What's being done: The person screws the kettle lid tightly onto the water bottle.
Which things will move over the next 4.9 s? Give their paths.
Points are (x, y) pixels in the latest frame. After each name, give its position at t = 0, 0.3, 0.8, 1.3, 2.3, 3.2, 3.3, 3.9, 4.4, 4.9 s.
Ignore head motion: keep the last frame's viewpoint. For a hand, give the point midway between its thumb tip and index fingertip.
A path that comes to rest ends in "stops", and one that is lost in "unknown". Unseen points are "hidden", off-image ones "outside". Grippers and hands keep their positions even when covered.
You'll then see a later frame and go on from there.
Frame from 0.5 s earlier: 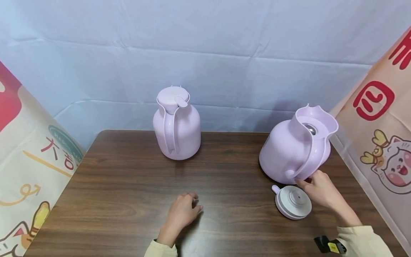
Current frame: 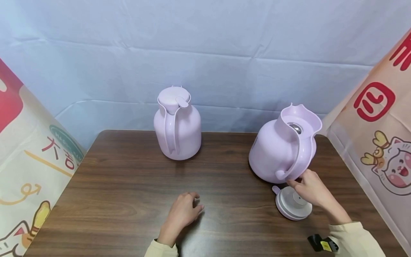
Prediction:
lilac thermos kettle: (282, 146) (269, 146) (254, 147) (243, 147) (230, 151) (222, 150) stops
left hand: (206, 202) (207, 201) (209, 198) (211, 191) (213, 170) (206, 169) (205, 169) (205, 170) (211, 180) (222, 185)
right hand: (291, 178) (281, 178) (265, 178) (255, 180) (244, 185) (233, 185) (232, 185) (231, 185) (231, 187) (235, 186)

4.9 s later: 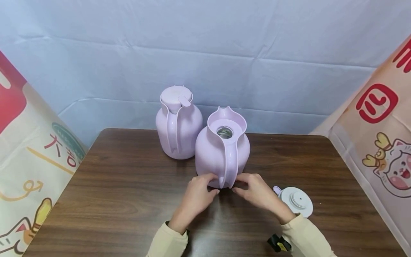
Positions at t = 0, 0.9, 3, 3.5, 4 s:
lilac and white kettle lid: (295, 203) (295, 203) (293, 203) (291, 202) (287, 199)
right hand: (236, 185) (259, 180) (289, 194) (288, 193) (285, 191)

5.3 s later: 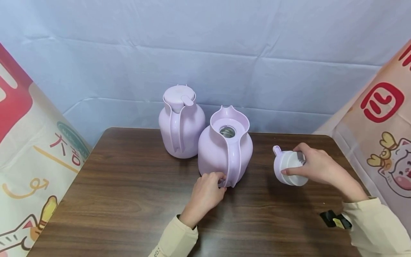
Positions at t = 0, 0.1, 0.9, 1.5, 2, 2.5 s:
lilac and white kettle lid: (290, 168) (290, 164) (282, 145) (273, 125) (267, 116) (256, 110)
right hand: (293, 162) (293, 158) (287, 140) (279, 119) (273, 110) (261, 103)

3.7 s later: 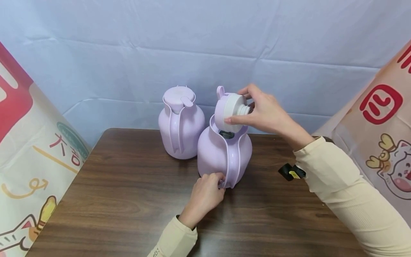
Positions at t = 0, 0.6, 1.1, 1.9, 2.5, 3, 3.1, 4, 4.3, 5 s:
lilac and white kettle lid: (231, 112) (231, 118) (231, 119) stops
right hand: (238, 109) (238, 115) (239, 116) (241, 119) (242, 119) (241, 111) (239, 110) (237, 110) (240, 111) (243, 113)

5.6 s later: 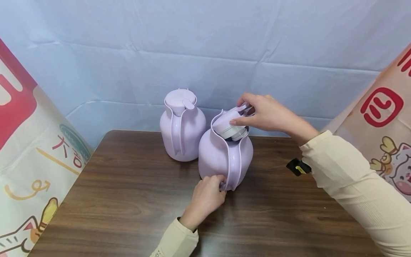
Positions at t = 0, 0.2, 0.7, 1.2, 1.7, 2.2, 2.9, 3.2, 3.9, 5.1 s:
right hand: (240, 116) (240, 117) (244, 121) (241, 120) (239, 120) (239, 121) (240, 122) (241, 123) (245, 128) (249, 120)

